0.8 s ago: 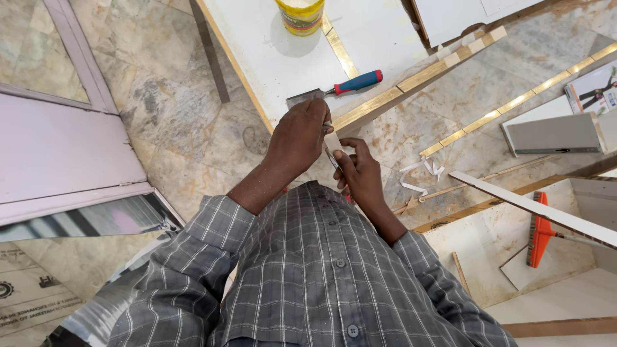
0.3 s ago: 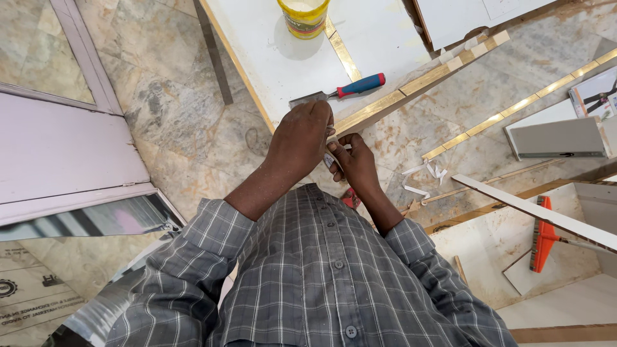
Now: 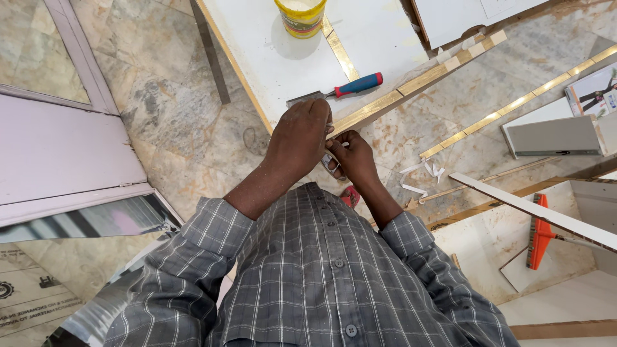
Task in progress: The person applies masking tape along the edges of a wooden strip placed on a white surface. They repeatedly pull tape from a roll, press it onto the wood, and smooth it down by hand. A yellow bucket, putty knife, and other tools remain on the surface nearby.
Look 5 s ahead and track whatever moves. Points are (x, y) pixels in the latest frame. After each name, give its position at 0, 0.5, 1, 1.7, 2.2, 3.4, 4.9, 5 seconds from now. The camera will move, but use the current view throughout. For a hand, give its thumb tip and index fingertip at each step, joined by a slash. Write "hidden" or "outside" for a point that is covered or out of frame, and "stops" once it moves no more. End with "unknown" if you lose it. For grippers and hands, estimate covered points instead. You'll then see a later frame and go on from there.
left hand: (329, 125)/(320, 123) (324, 115)/(314, 111) (322, 116)/(313, 113) (320, 128)/(309, 115) (319, 135)/(311, 113) (322, 124)/(315, 128) (332, 144)/(323, 108) (332, 143)/(322, 109)

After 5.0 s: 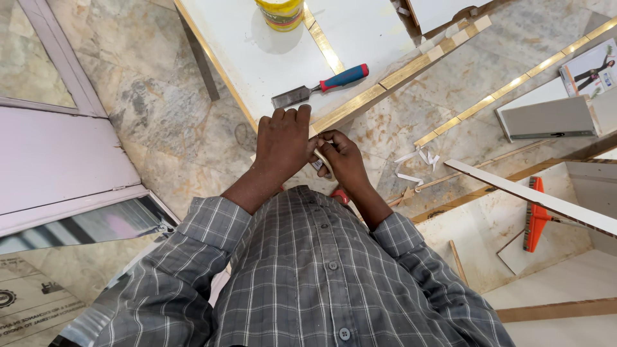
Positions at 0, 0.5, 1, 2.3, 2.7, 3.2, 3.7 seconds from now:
masking tape roll: (322, 164) (313, 167) (361, 178) (330, 150) (336, 167) (369, 164) (344, 173)
left hand: (317, 145)/(304, 112) (311, 138)/(308, 109) (301, 150)/(301, 97) (274, 164)/(252, 138) (240, 187)/(227, 162) (225, 187)/(221, 191) (347, 165)/(328, 149)
right hand: (321, 141)/(316, 142) (324, 142)/(318, 144) (366, 156)/(367, 156) (313, 141)/(336, 131) (329, 154)/(329, 145) (363, 150)/(355, 143) (347, 174)/(335, 145)

